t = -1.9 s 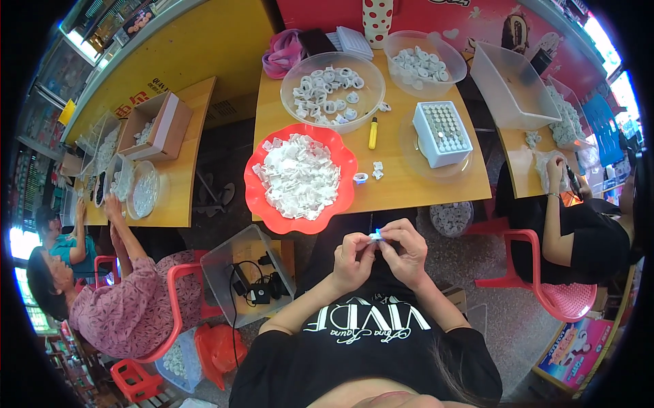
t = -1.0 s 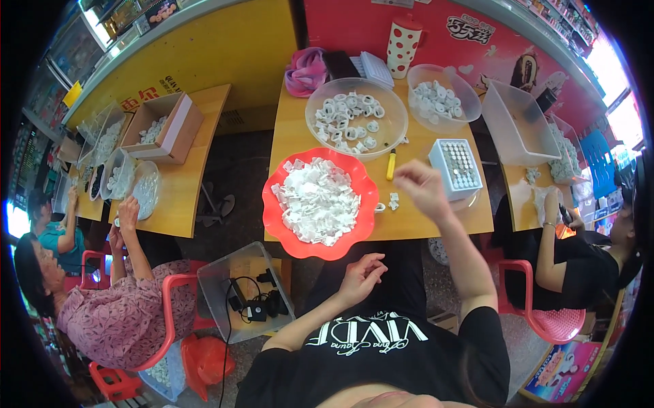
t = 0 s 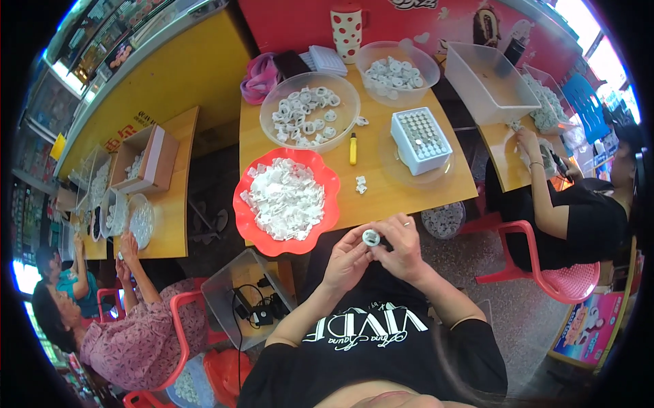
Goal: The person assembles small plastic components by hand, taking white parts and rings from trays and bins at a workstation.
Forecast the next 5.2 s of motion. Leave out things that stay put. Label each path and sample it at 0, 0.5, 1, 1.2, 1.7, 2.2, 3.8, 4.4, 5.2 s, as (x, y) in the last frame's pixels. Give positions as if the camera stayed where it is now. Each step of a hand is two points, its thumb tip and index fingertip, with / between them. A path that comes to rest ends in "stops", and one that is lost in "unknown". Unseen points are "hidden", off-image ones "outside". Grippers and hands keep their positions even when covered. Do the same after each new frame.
white plastic LED ring: (371, 238) (367, 247) (366, 241) (369, 243) (369, 251) (363, 247) (360, 251) (361, 251) (350, 253)
left hand: (362, 242)/(372, 225) (357, 243)/(369, 234) (353, 238)/(367, 230) (355, 238)/(371, 230) (362, 246)/(376, 240) (353, 247)/(367, 236) (354, 246)/(366, 241) (356, 248)/(368, 242) (352, 249)/(355, 248)
right hand: (379, 245)/(374, 226) (446, 150)/(447, 149) (426, 164)/(428, 160) (380, 242)/(380, 237) (378, 254)/(377, 247) (439, 149)/(440, 146) (373, 252)/(368, 245) (368, 248)/(369, 243) (362, 203)/(363, 191)

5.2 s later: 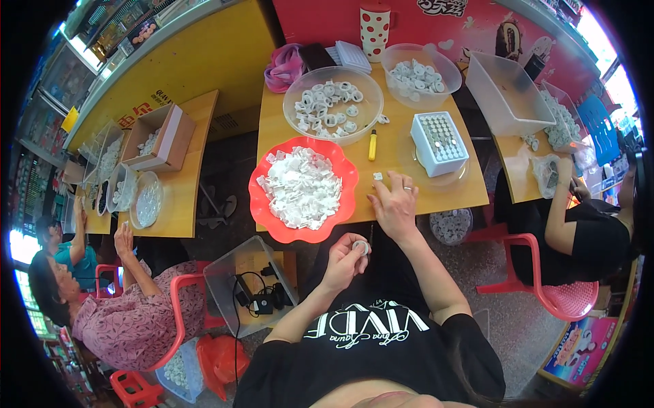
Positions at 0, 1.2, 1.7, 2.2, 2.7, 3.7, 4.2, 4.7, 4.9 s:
white plastic LED ring: (361, 247) (359, 239) (362, 245) (365, 246) (371, 244) (370, 243) (374, 244) stops
left hand: (362, 244)/(365, 243) (346, 236)/(364, 232) (354, 240)/(371, 237) (356, 239)/(374, 238) (362, 242)/(373, 236) (371, 246)/(374, 235) (373, 252)/(366, 246) stops
right hand: (377, 200)/(379, 187) (379, 246)/(376, 238) (374, 257)/(370, 245) (374, 257)/(369, 247) (374, 247)/(373, 235) (376, 245)/(375, 241) (379, 248)/(382, 243) (382, 252)/(385, 248) (384, 251)/(385, 248)

